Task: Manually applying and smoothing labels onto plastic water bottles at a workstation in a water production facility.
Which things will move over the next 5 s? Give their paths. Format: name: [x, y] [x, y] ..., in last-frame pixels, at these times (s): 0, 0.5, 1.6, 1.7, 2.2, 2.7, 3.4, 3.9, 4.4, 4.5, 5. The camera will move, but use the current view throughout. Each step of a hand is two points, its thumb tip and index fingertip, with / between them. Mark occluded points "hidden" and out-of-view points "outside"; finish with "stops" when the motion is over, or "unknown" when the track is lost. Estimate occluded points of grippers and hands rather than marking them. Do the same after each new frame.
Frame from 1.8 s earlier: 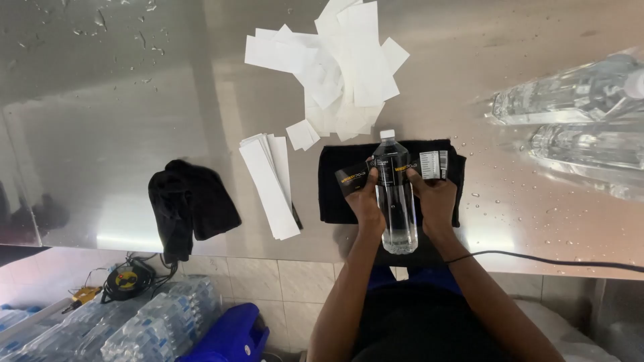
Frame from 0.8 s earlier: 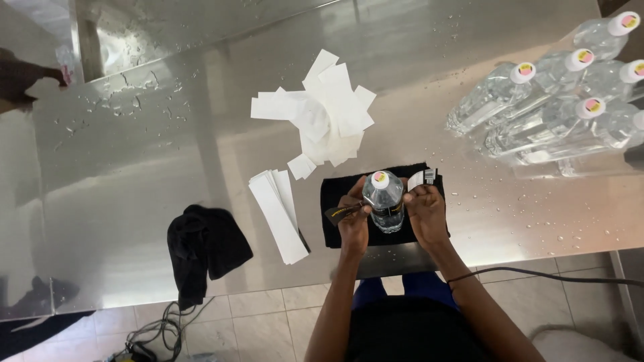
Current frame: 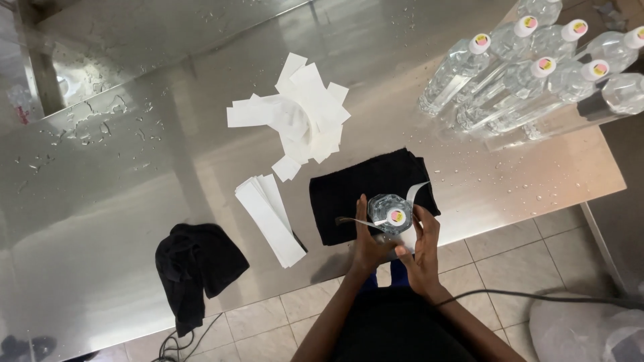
clear plastic water bottle: [390, 215] [391, 216] [393, 212] [393, 212] [358, 192] [266, 242] outside outside [224, 335] [225, 313] [77, 288]
black and gold bottle label: [387, 228] [368, 222] [372, 217] [370, 215] [349, 204] [240, 269] hidden hidden [215, 354] [211, 328] [80, 287]
left hand: [407, 243]/[362, 201] [396, 215]/[376, 199] [399, 205]/[373, 190] [402, 209]/[376, 192] [371, 239]/[347, 200] [268, 325]/[192, 297] outside outside outside/[222, 322] [229, 346]/[225, 308] [100, 266]/[68, 285]
right hand: [398, 247]/[419, 208] [411, 234]/[405, 201] [421, 190]/[374, 202] [417, 183]/[370, 199] [373, 230]/[360, 198] [313, 280]/[304, 237] unknown

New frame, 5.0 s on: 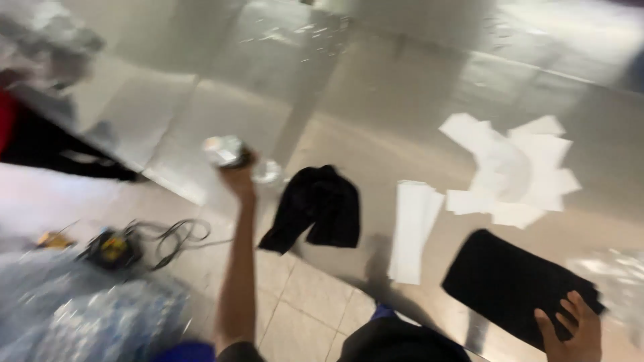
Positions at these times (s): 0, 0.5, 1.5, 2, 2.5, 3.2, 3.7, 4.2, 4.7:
clear plastic water bottle: [231, 154] [223, 148] [220, 134] stops
black and gold bottle label: [240, 157] [219, 146] [215, 129] stops
clear plastic water bottle: outside outside [529, 285] [506, 276] stops
black and gold bottle label: hidden hidden hidden hidden [419, 251] [494, 325] [546, 347] [546, 358] [508, 354]
long white backing paper strip: hidden hidden hidden hidden hidden hidden [544, 328] [546, 358] [510, 357]
left hand: [254, 151]/[224, 145] [232, 129]/[221, 157] [401, 265]/[407, 254] [413, 259]/[415, 252] [402, 273]/[395, 261] [476, 335]/[460, 302] outside/[554, 341] outside/[559, 360] [468, 317]/[470, 330]
right hand: [538, 307]/[576, 296] outside [507, 271]/[530, 250] unknown

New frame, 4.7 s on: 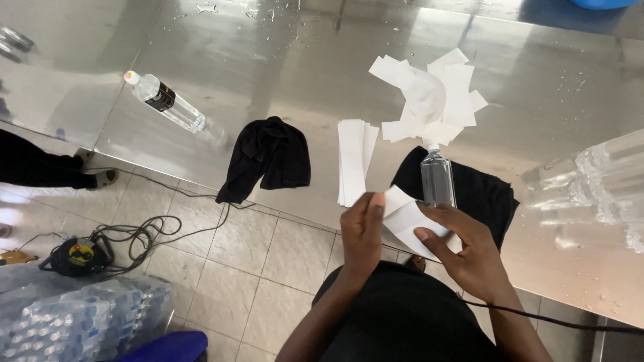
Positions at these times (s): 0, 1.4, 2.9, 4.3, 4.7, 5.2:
black and gold bottle label: [417, 225] [522, 171] [502, 178] [521, 176] [604, 187] [610, 187]
long white backing paper strip: [419, 227] [513, 162] [478, 171] [462, 166] [442, 109] [376, 93]
small white backing paper piece: [395, 200] [427, 105] stops
left hand: [380, 198]/[386, 214] [530, 200]/[528, 175] [436, 174]/[446, 175] [458, 163]/[469, 164] [449, 109]/[443, 97] [462, 149]/[451, 138]
right hand: [420, 232]/[415, 212] [547, 184]/[535, 188] [523, 187]/[523, 175] [564, 179]/[553, 183] [613, 194]/[624, 185] [585, 202]/[609, 192]

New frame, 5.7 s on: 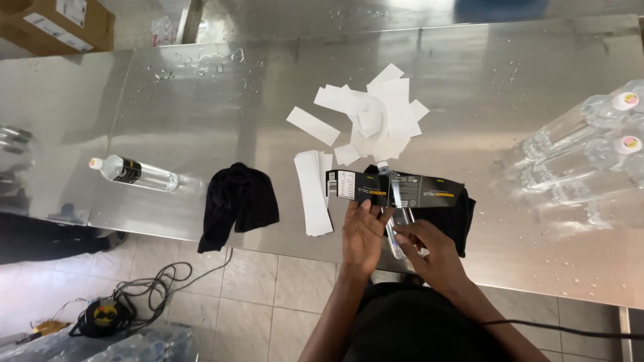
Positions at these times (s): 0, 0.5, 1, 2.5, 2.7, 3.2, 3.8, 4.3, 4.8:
black and gold bottle label: [394, 189] [403, 201] [412, 196] [385, 192] stops
left hand: [369, 204]/[365, 186] [407, 217]/[399, 189] [392, 239]/[388, 235] [374, 192]/[366, 194] [375, 193]/[366, 194] [378, 191]/[367, 191] stops
right hand: [396, 237]/[393, 227] [432, 209]/[431, 191] [443, 184]/[446, 179] [394, 181]/[405, 191] [394, 179]/[404, 186] [400, 180]/[407, 184] stops

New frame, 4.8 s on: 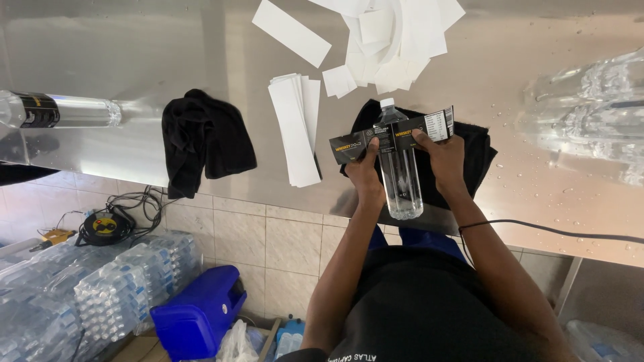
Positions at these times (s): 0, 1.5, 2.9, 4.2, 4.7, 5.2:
clear plastic water bottle: [399, 162] [421, 152] [417, 171] [442, 222] [455, 343] [272, 330]
black and gold bottle label: [393, 137] [425, 184] [407, 188] [449, 266] outside outside
left hand: [379, 137]/[365, 135] [409, 161]/[394, 162] [427, 164]/[395, 137] [469, 234]/[399, 214] outside/[419, 327] outside/[286, 347]
right hand: [412, 129]/[418, 131] [437, 148]/[448, 147] [458, 184]/[421, 141] [403, 210]/[421, 164] [410, 264]/[433, 234] [312, 300]/[281, 240]

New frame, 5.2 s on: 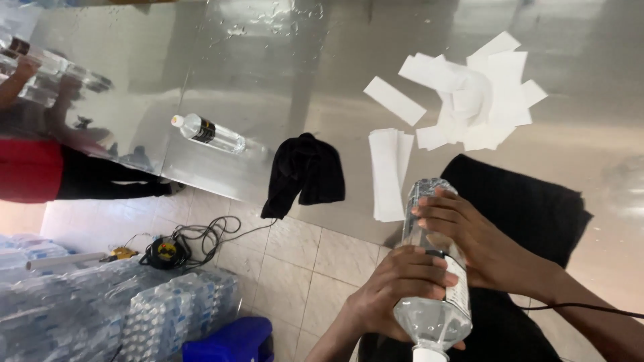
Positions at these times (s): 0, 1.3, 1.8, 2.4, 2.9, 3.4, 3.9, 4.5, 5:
clear plastic water bottle: [433, 269] [218, 149] [215, 133] [211, 111] stops
black and gold bottle label: [443, 277] [219, 149] [213, 133] [205, 110] stops
clear plastic water bottle: hidden hidden hidden hidden [566, 189] [499, 205] [490, 207] stops
left hand: [452, 344]/[438, 292] [247, 146]/[213, 156] [271, 95]/[243, 81] [411, 195]/[399, 177] [394, 213]/[396, 193] [399, 208]/[399, 198] [452, 204]/[457, 181] [458, 226]/[450, 185] [397, 214]/[398, 202]
right hand: [436, 285]/[417, 224] [431, 221]/[445, 190] [490, 238]/[508, 209] unknown

